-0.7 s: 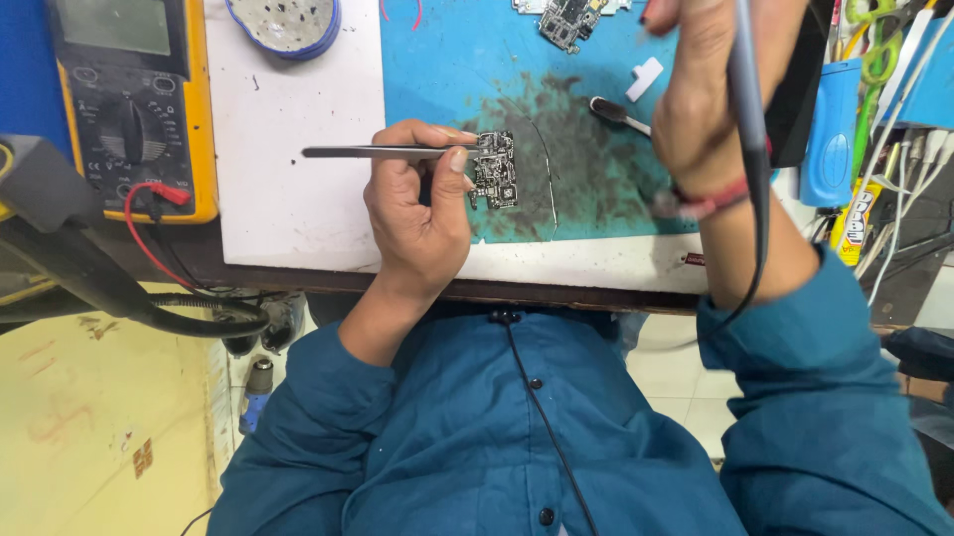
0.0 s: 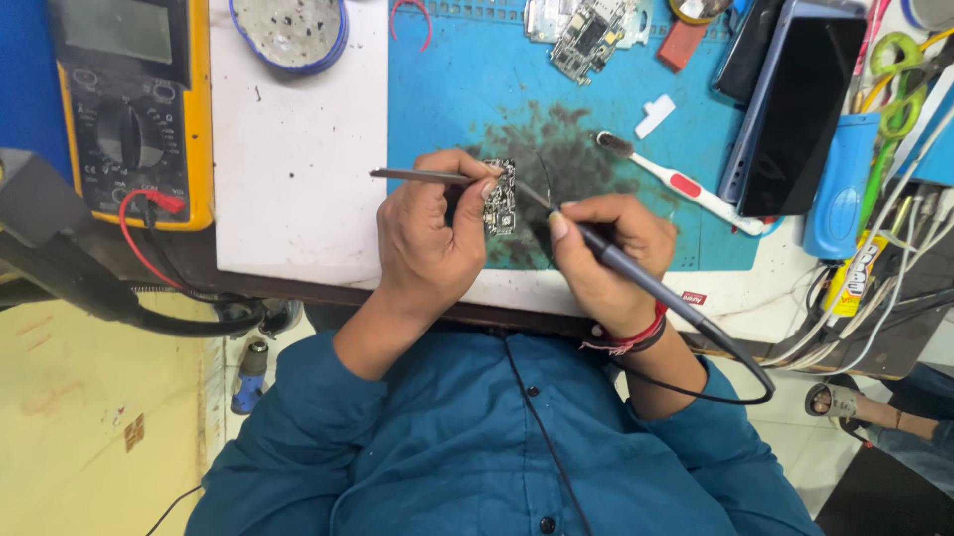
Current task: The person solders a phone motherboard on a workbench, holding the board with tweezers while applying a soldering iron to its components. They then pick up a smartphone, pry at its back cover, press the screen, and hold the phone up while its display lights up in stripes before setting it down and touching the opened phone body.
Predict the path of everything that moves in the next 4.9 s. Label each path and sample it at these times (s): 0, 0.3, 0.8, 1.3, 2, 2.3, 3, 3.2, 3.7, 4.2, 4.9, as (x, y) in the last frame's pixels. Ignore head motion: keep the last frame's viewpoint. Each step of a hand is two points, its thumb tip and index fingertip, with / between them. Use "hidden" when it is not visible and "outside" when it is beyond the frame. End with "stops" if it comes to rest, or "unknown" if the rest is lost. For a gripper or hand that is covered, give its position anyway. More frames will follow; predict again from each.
soldering iron: (634, 272) (627, 271) (629, 270) (628, 273) (627, 274) (625, 272) (624, 270) (625, 269) (621, 266) (536, 236) (676, 267)
metal tweezers: (435, 177) (438, 179) (439, 179) (439, 179) (438, 179) (438, 177) (438, 176) (439, 177) (438, 176) (354, 173) (447, 179)
small black phone motherboard: (499, 197) (499, 197) (501, 197) (500, 197) (500, 194) (500, 195) (499, 194) (500, 195) (499, 195) (484, 184) (507, 183)
left hand: (488, 178)/(477, 168) (489, 178)/(478, 170) (490, 176)/(480, 169) (492, 177)/(483, 171) (490, 175)/(480, 169) (488, 176)/(480, 167) (486, 176)/(478, 165) (487, 176)/(478, 166) (486, 175)/(478, 165) (414, 170)/(389, 150) (502, 187)/(494, 179)
right hand: (560, 217)/(575, 209) (554, 216)/(568, 214) (556, 218)/(569, 214) (555, 219)/(568, 216) (554, 220)/(566, 214) (553, 219)/(565, 212) (554, 217)/(565, 210) (555, 214)/(566, 208) (556, 212)/(567, 202) (499, 230)/(509, 147) (596, 211)/(602, 202)

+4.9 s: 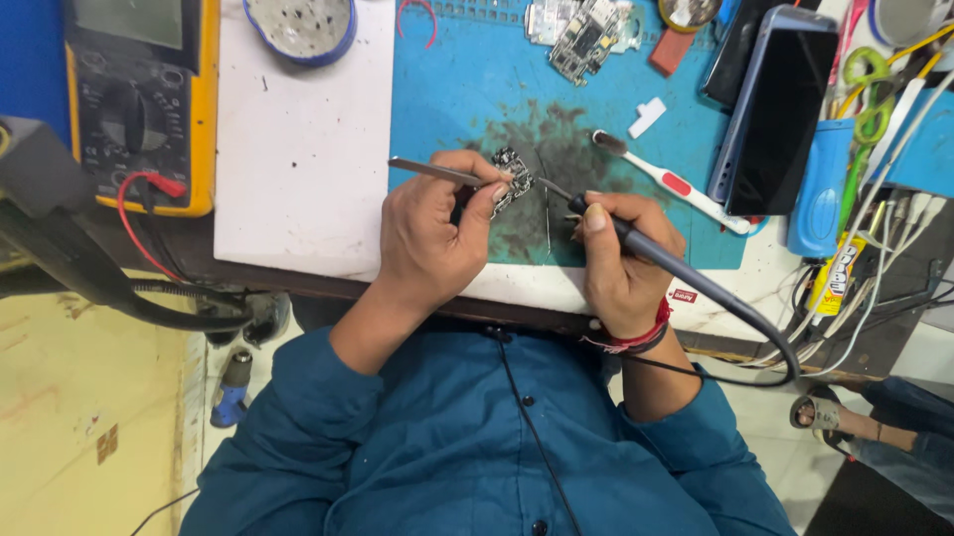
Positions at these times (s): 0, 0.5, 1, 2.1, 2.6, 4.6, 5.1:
soldering iron: (668, 264) (648, 275) (645, 277) (644, 282) (641, 283) hidden hidden
metal tweezers: (447, 174) (455, 172) (455, 173) (454, 174) (454, 173) (379, 253) (514, 48)
left hand: (501, 183)/(494, 175) (507, 182)/(494, 174) (507, 183)/(494, 176) (508, 183)/(495, 176) (507, 184)/(495, 176) (411, 255)/(407, 226) (499, 140)/(478, 67)
right hand: (591, 210)/(596, 201) (576, 220)/(585, 218) (573, 221)/(583, 221) (572, 223)/(583, 224) (570, 224)/(581, 223) outside (718, 182)/(792, 154)

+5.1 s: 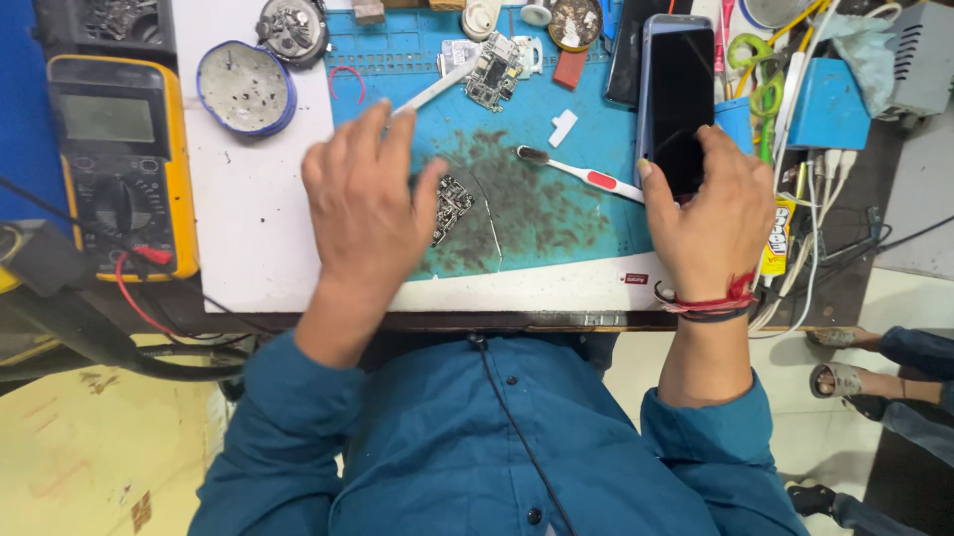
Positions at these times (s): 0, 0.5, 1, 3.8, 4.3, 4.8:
metal tweezers: (432, 91) (407, 98) stops
small black phone motherboard: (449, 208) (428, 136) stops
smartphone with teal back: (681, 107) (690, 106) (623, 139) (458, 238) (460, 232) (462, 231)
lavender phone case: (647, 101) (668, 107) (665, 131) stops
blue utility knife: hidden hidden hidden (636, 120) (612, 252) (586, 247)
left hand: (440, 169)/(407, 112) (427, 165)/(418, 124) (479, 270)/(441, 224) (480, 284)/(464, 185) (484, 275)/(452, 188) (485, 276)/(451, 190)
right hand: (650, 172)/(708, 136) (677, 174)/(707, 127) (665, 190)/(672, 156) (655, 87)/(670, 82) (581, 240)/(583, 228) (545, 218)/(549, 197)

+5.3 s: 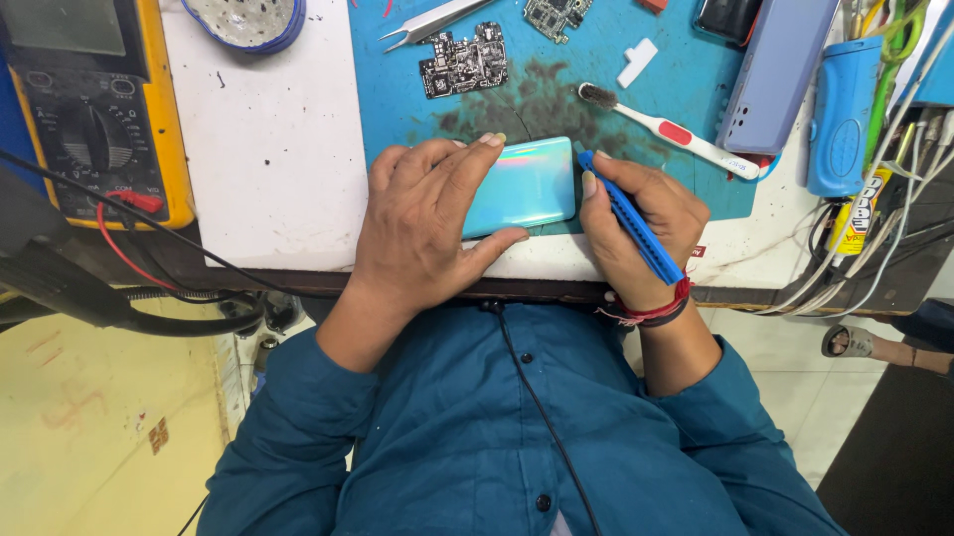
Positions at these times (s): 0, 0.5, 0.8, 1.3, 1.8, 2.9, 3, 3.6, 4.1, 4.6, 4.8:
smartphone with teal back: (502, 186) (503, 187) (503, 185) (503, 188) (504, 193) (514, 176) (511, 178) (522, 174) (537, 157) (591, 106) (599, 119)
blue utility knife: (634, 220) (637, 218) (636, 219) (678, 158) (683, 149) (622, 195) (601, 198) (605, 207) (628, 185) hidden hidden
left hand: (523, 237)/(494, 134) (521, 237)/(494, 137) (523, 240)/(495, 137) (522, 238)/(493, 141) (521, 248)/(504, 140) (519, 224)/(518, 118) (521, 223)/(518, 118) (533, 218)/(527, 125) (556, 201)/(529, 105) (614, 141)/(611, 110) (596, 153)/(630, 138)
right hand: (590, 176)/(599, 155) (594, 176)/(604, 154) (596, 177)/(603, 159) (624, 155)/(609, 141) (636, 161)/(610, 155) (579, 253)/(630, 185) (569, 238)/(621, 189) (578, 225)/(635, 203) (600, 211)/(639, 168) (738, 158)/(674, 116) (733, 168)/(670, 134)

